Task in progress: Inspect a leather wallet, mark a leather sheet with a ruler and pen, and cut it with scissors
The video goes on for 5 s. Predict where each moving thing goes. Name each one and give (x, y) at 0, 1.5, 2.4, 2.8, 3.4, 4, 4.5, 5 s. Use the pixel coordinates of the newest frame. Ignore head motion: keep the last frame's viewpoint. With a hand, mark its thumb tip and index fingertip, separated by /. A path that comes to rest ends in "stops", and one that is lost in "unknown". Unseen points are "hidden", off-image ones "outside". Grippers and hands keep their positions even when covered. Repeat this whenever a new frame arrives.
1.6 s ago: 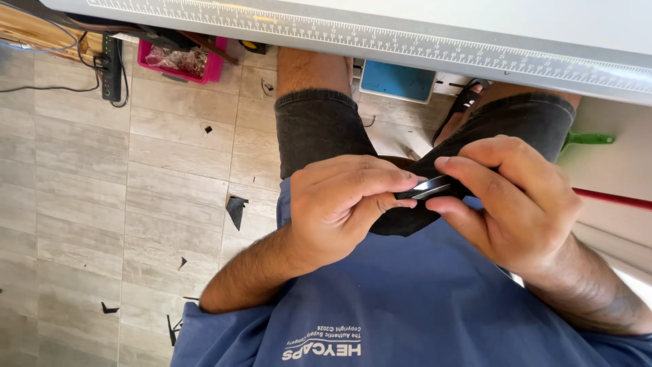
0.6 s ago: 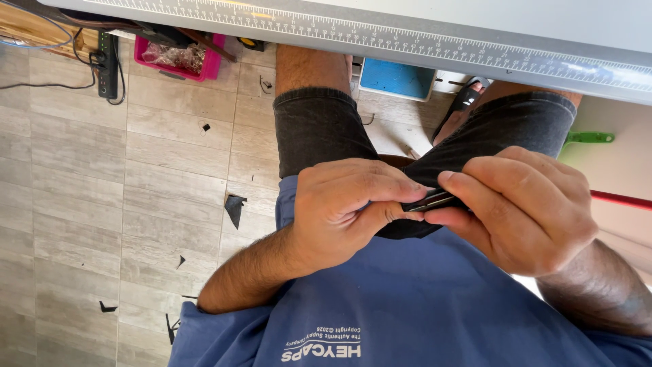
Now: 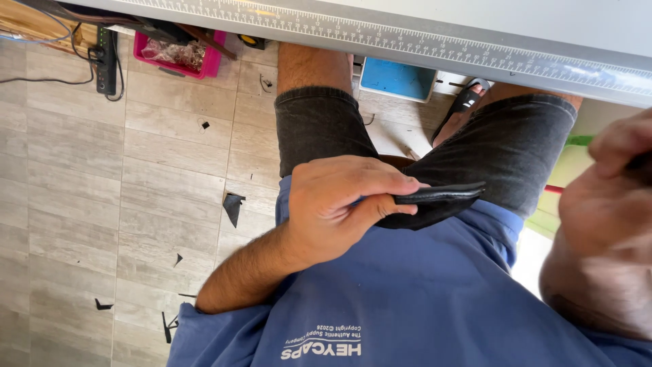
black leather wallet: (426, 202) (460, 157) (438, 175) (439, 178) (440, 172) (436, 34) outside outside
black thread snips: (640, 165) (502, 143) (475, 164) (472, 168) (604, 132) (594, 73) outside outside
left hand: (410, 200)/(410, 187) (453, 166)/(462, 127) (449, 176)/(449, 152) (447, 183)/(452, 151) (436, 172)/(439, 137) (404, 10)/(414, 16) outside outside
right hand: (630, 171)/(598, 147) (489, 166)/(518, 110) (464, 184)/(489, 136) (467, 184)/(492, 143) (566, 177)/(579, 103) (529, 56)/(533, 53) outside outside

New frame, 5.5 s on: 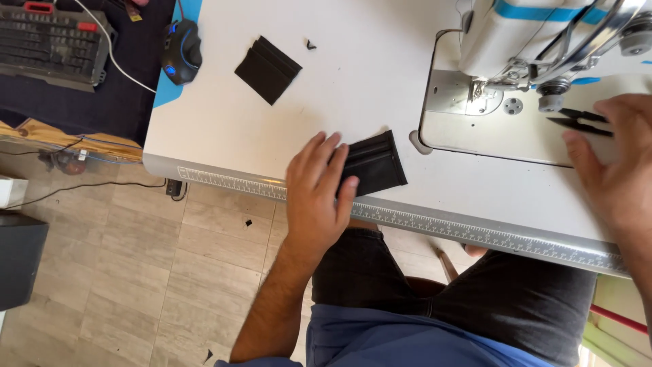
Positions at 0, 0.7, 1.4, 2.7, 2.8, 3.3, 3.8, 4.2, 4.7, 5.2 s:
black leather wallet: (369, 165) (365, 166) (364, 164) (332, 220) (319, 235) (307, 264) (321, 252) (331, 271) (326, 273) (325, 285)
left hand: (358, 179)/(346, 143) (349, 195)/(316, 129) (349, 162)/(334, 154) (313, 218)/(291, 188) (301, 229)/(282, 200) (297, 248)/(274, 219) (308, 237)/(284, 206) (314, 249)/(293, 217) (316, 250)/(292, 215) (304, 253)/(301, 236)
right hand: (570, 133)/(592, 110) (405, 228)/(415, 172) (423, 221)/(444, 203) (380, 193)/(378, 186) (365, 205)/(361, 200) (351, 222)/(347, 229) (379, 215)/(375, 207) (385, 220)/(385, 224) (389, 239)/(384, 235) (376, 250)/(391, 224)

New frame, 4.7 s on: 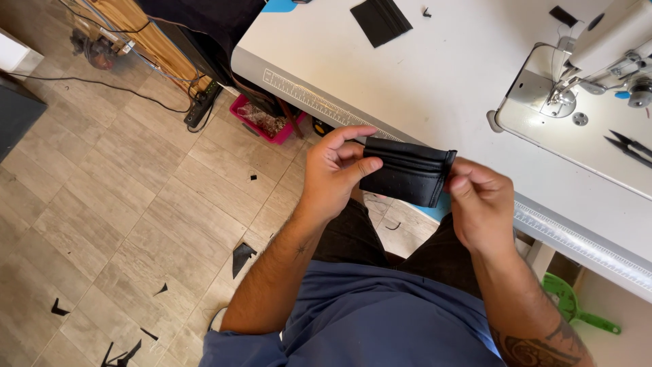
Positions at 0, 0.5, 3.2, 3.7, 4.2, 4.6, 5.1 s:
black leather wallet: (405, 172) (411, 174) (410, 69) stops
left hand: (386, 165)/(375, 130) (382, 158)/(385, 143) unknown
right hand: (452, 177)/(443, 177) (443, 178)/(462, 162) unknown

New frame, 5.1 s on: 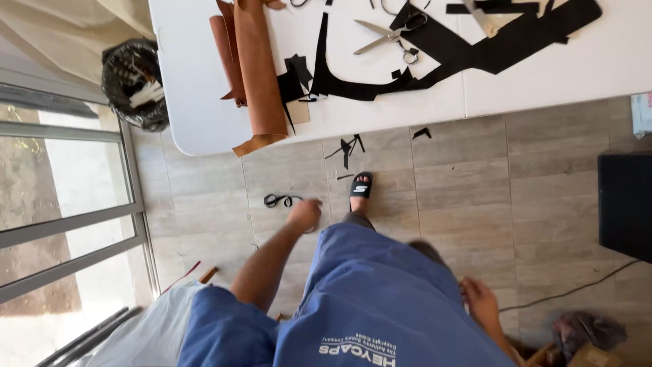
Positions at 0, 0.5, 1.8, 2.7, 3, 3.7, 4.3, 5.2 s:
steel ruler: (477, 12) (477, 12) outside (327, 86) (328, 93) (329, 96) stops
left hand: (317, 210)/(320, 205) (310, 193)/(308, 189) (325, 148)/(322, 145) (307, 103)/(299, 97) (304, 100)/(296, 94) (302, 102)/(296, 96) stops
right hand: (460, 280)/(463, 280) (490, 220)/(484, 216) outside (376, 101)/(366, 94) (376, 105)/(367, 97) (374, 110)/(366, 101) stops

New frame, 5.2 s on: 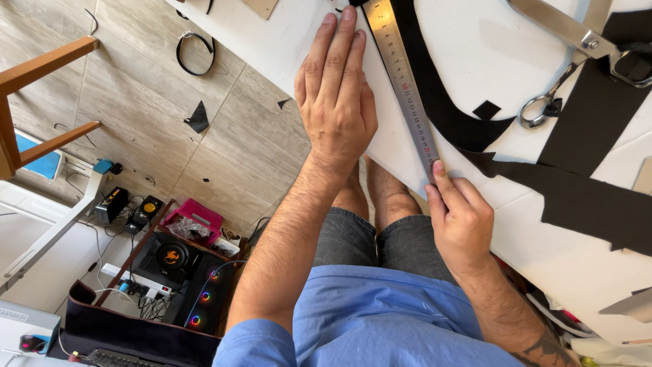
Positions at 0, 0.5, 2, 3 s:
left hand: (348, 70)/(364, 30) (352, 71)/(366, 33) (410, 77)/(397, 25) (360, 77)/(367, 56)

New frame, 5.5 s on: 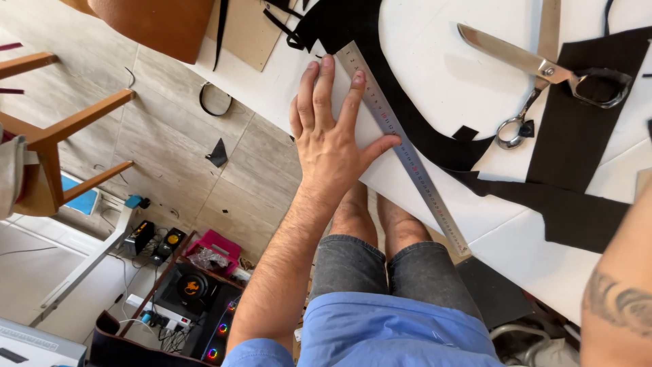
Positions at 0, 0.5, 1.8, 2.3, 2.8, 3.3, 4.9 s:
steel ruler: (403, 151) (396, 142) (396, 142) (394, 144) (393, 144) (385, 141) (388, 140)
black pen: hidden (462, 159) (433, 160) (422, 157) (391, 103) (379, 72) hidden
left hand: (405, 137)/(361, 76) (404, 134)/(358, 77) (405, 135)/(359, 78) (403, 137)/(359, 79) (397, 140)/(359, 80) (394, 129)/(356, 78) (395, 137)/(355, 75)
right hand: (647, 114)/(619, 111) (452, 149)/(443, 149) (419, 146)/(416, 145) (412, 149)/(409, 143) (380, 89)/(377, 87) (368, 61)/(367, 59) outside

